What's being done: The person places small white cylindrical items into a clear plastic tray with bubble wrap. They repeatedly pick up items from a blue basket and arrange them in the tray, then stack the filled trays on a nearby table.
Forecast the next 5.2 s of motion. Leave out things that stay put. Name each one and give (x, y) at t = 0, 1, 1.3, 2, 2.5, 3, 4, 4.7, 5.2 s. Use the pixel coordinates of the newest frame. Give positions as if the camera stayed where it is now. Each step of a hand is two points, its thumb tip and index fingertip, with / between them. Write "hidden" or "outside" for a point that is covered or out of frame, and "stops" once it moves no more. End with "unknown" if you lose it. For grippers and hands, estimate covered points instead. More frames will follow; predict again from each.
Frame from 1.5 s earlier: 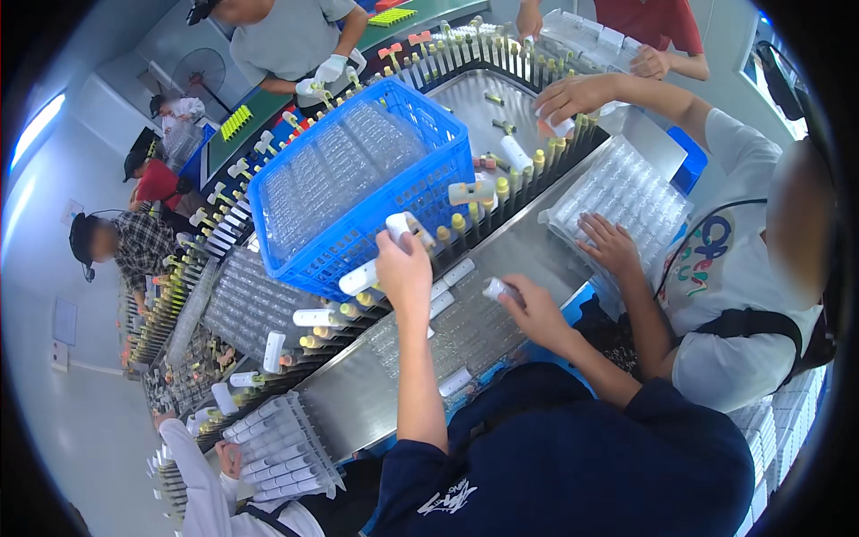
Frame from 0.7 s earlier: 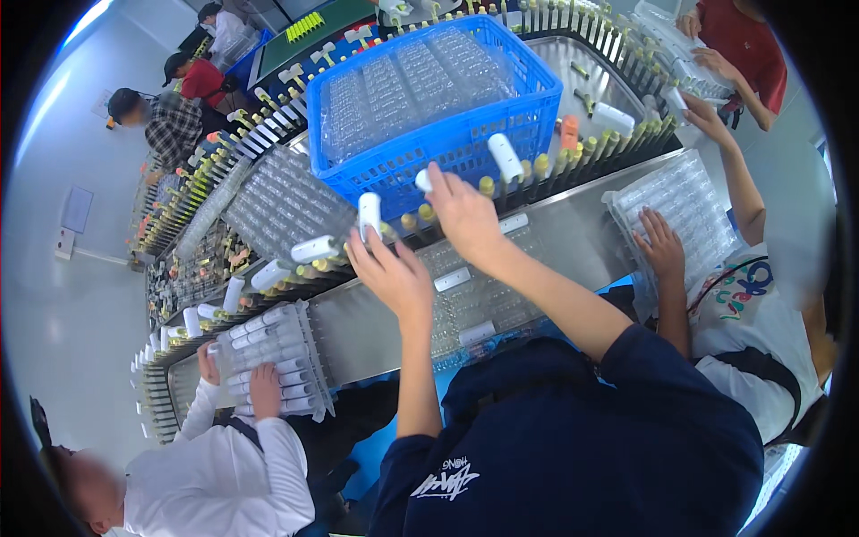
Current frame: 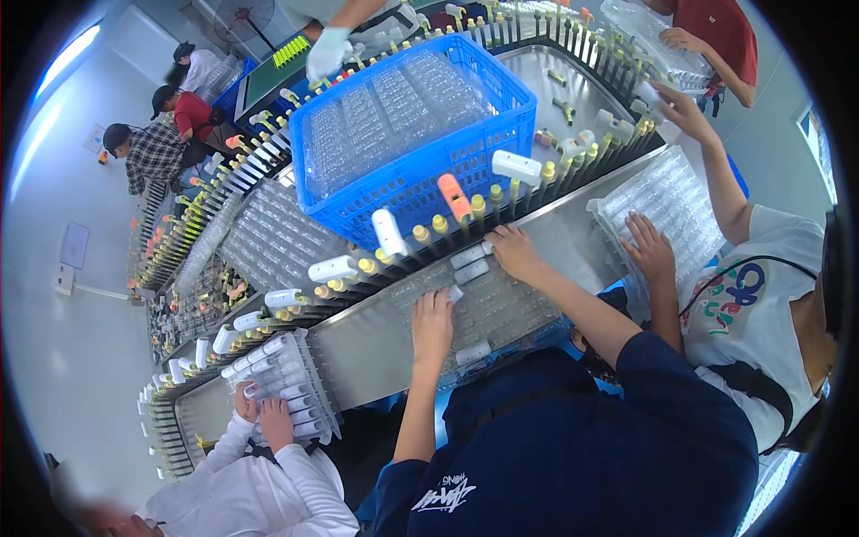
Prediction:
white plastic shell: (452, 294) (319, 265) (292, 271) (270, 307) (270, 307) hidden hidden hidden hidden
white plastic shell: (490, 247) (506, 251) (494, 255) (560, 164) (481, 168) (420, 221) (420, 221) (420, 221) hidden
white plastic shell: (472, 353) (472, 353) (472, 353) (475, 346) (478, 343) (441, 307) (404, 211) (326, 276) hidden
white plastic shell: (471, 271) (471, 271) (471, 271) (471, 271) (471, 271) (465, 271) (520, 231) (641, 150) hidden
left hand: (450, 303)/(447, 287) (313, 265)/(303, 264) (302, 277)/(281, 270) (470, 354)/(468, 344) (476, 354)/(470, 339) (445, 321)/(432, 298) (420, 219)/(395, 203) (450, 329)/(442, 316) (440, 338)/(433, 334)
right hand: (495, 249)/(490, 236) (509, 258)/(510, 240) (497, 263)/(498, 245) (569, 156)/(568, 150) (470, 185)/(480, 158) (473, 275)/(465, 261) (528, 238)/(532, 220) (643, 150)/(644, 144) (610, 114)/(613, 103)

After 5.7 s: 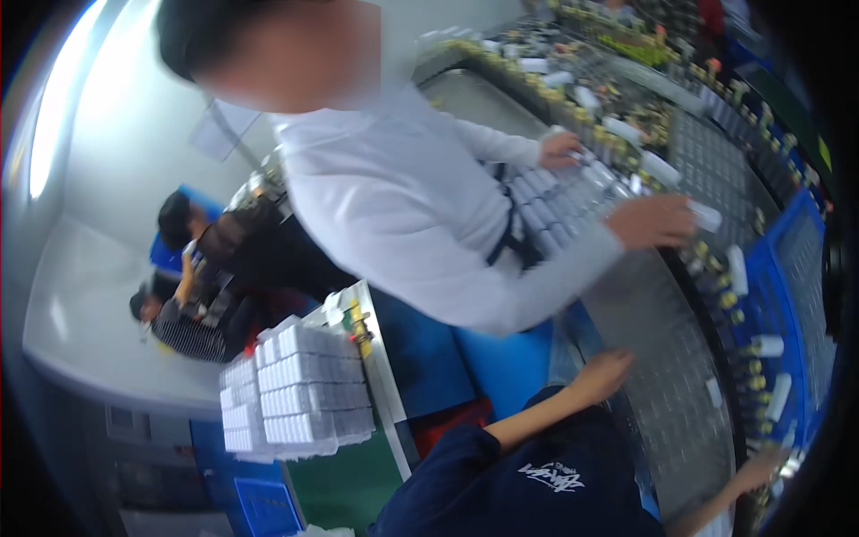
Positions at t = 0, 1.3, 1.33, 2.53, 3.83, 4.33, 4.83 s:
clear plastic tray: (675, 427) (675, 427) (675, 427) (671, 460) outside outside outside
left hand: (628, 371)/(628, 364) (699, 395)/(706, 386) (700, 396)/(706, 387) (686, 398)/(693, 397) outside outside outside

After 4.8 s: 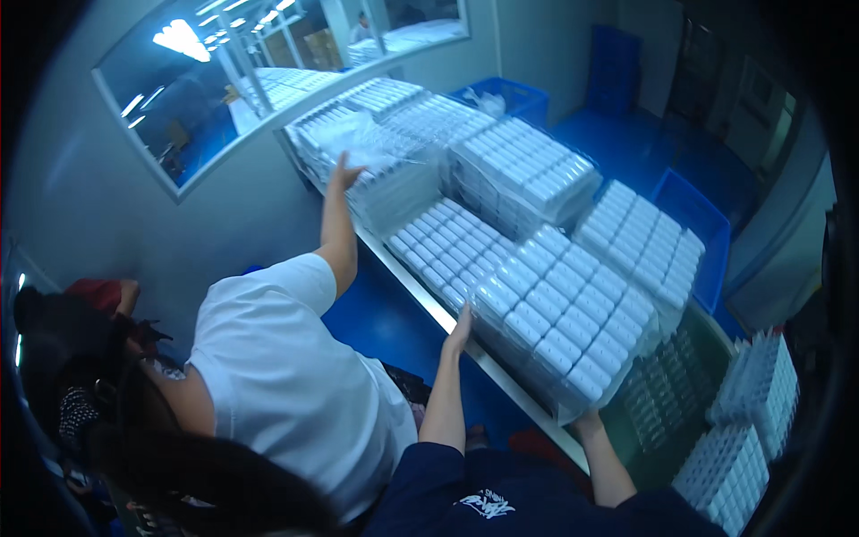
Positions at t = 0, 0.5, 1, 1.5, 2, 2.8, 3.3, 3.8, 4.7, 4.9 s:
stack of trays filled with white shells: (561, 315) (584, 363) (577, 377) (553, 425) (536, 408) (462, 457) (471, 461) stops
white plastic shell: hidden hidden hidden hidden hidden (399, 438) (399, 438) (397, 463) (324, 369) (306, 340)
left hand: (460, 298)/(465, 301) (474, 346)/(485, 374) (490, 375)/(513, 387) (477, 467)/(474, 454) (467, 480)/(468, 476) (498, 523)/(495, 509) outside outside outside outside
right hand: (590, 375)/(569, 366) (636, 401)/(620, 398) (635, 405)/(621, 406) (586, 421)/(580, 427) (560, 393)/(557, 398) (420, 368)/(414, 374) (392, 394)/(383, 389) (402, 465)/(386, 466) (313, 371)/(307, 372) (294, 343)/(290, 345)

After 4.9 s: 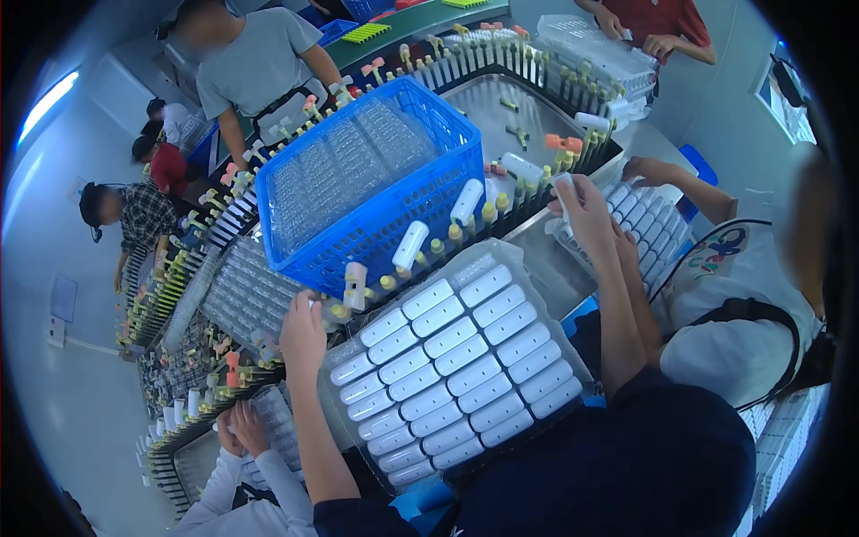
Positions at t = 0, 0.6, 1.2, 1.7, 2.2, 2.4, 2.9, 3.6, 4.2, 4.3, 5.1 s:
white plastic shell: (313, 306) (251, 361) hidden hidden hidden hidden hidden hidden hidden hidden hidden
white plastic shell: (565, 189) (499, 164) (424, 227) (431, 230) (431, 230) (431, 230) (431, 230) hidden hidden hidden hidden
white plastic shell: (360, 388) (360, 388) (374, 381) (369, 378) (394, 285) (424, 213) (438, 196) (372, 267) (298, 324) (298, 324) hidden
white plastic shell: (486, 285) (486, 285) (486, 285) (486, 285) (475, 294) (471, 290) (555, 216) (546, 166) (470, 203) (457, 208) (422, 232)
white plastic shell: hidden hidden hidden hidden hidden hidden hidden (451, 334) (451, 334) (451, 334) (487, 309)
left hand: (318, 303)/(309, 296) (334, 388)/(326, 378) (384, 390)/(372, 376) (377, 388)/(372, 370) (394, 279)/(388, 254) (436, 208)/(425, 199) (451, 192)/(426, 200) (389, 267)/(373, 246) (410, 389)/(397, 369) (408, 389)/(397, 369) (384, 373)/(384, 350)
right hand: (559, 179)/(555, 182) (496, 174)/(490, 158) (426, 241)/(419, 210) (477, 317)/(460, 297) (473, 304)/(466, 285) (469, 304)/(463, 281) (555, 222)/(553, 200) (533, 168)/(541, 152) (467, 218)/(459, 194) (461, 222)/(450, 198) (488, 315)/(487, 300)

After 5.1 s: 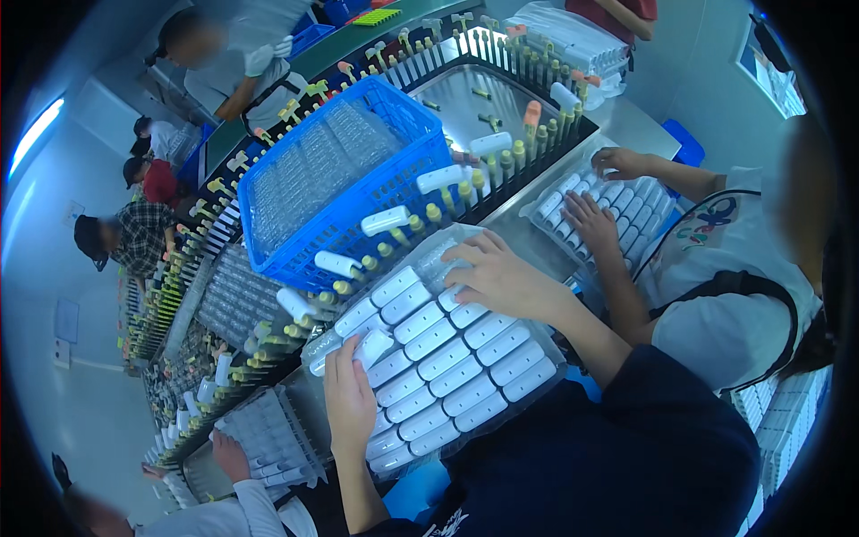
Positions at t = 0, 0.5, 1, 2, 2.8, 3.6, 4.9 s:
white plastic shell: (372, 348) (381, 385) (375, 389) (336, 411) (316, 281) (270, 329) hidden
white plastic shell: (454, 295) (498, 177) (424, 172) (327, 278) (258, 340) hidden hidden
white plastic shell: hidden (475, 305) (475, 305) hidden hidden (469, 306) (468, 238)
white plastic shell: hidden hidden hidden hidden hidden (357, 411) (336, 424)
left hand: (358, 364)/(356, 341) (382, 402)/(367, 379) (382, 405)/(366, 384) (357, 420)/(336, 403) (328, 281)/(329, 283) (286, 333)/(258, 311) (322, 427)/(328, 411)
right hand: (458, 301)/(457, 285) (507, 185)/(507, 165) (427, 182)/(424, 165) (336, 296)/(326, 273) (422, 364)/(393, 320) (478, 362)/(466, 339) (483, 227)/(471, 226)

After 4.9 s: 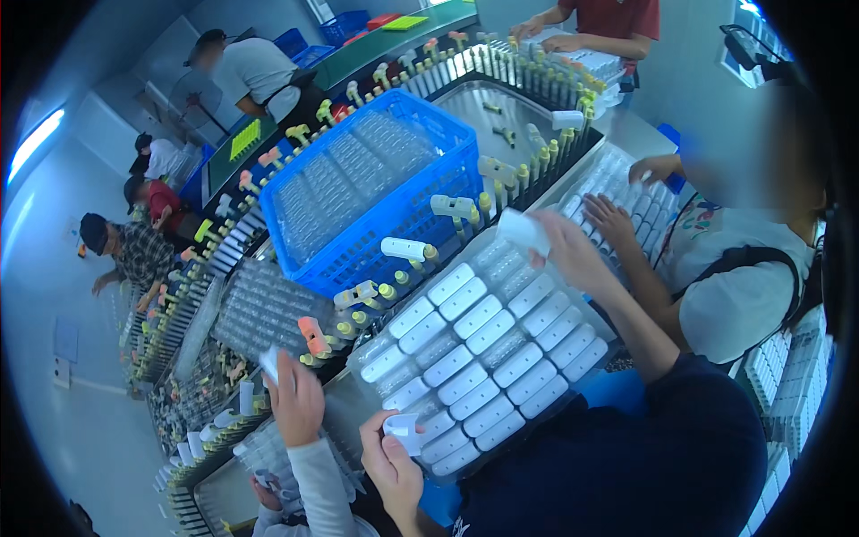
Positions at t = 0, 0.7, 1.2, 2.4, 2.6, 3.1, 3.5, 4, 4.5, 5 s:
white plastic shell: (523, 231) (405, 217) (358, 280) (272, 372) hidden hidden hidden hidden hidden hidden
white plastic shell: (401, 431) (387, 440) (368, 440) (392, 267) (404, 241) (352, 279) (330, 317) (282, 365) hidden hidden
white plastic shell: hidden hidden hidden (496, 353) (496, 353) (496, 353) (493, 349) (494, 277) (551, 176) (488, 171)
left hand: (386, 436)/(387, 419) (378, 439)/(375, 422) (358, 439)/(358, 424) (404, 269)/(386, 255) (418, 236)/(399, 240) (368, 270)/(345, 259) (344, 313)/(324, 309) (343, 375)/(323, 364) (414, 405)/(404, 384) (417, 406)/(407, 385)
right hand: (527, 222)/(511, 224) (408, 215)/(419, 209) (390, 295)/(375, 265) (511, 386)/(494, 375) (513, 383)/(492, 373) (517, 382)/(494, 372) (518, 383)/(494, 371) (504, 304)/(488, 269) (534, 176)/(537, 168) (498, 188)/(486, 170)

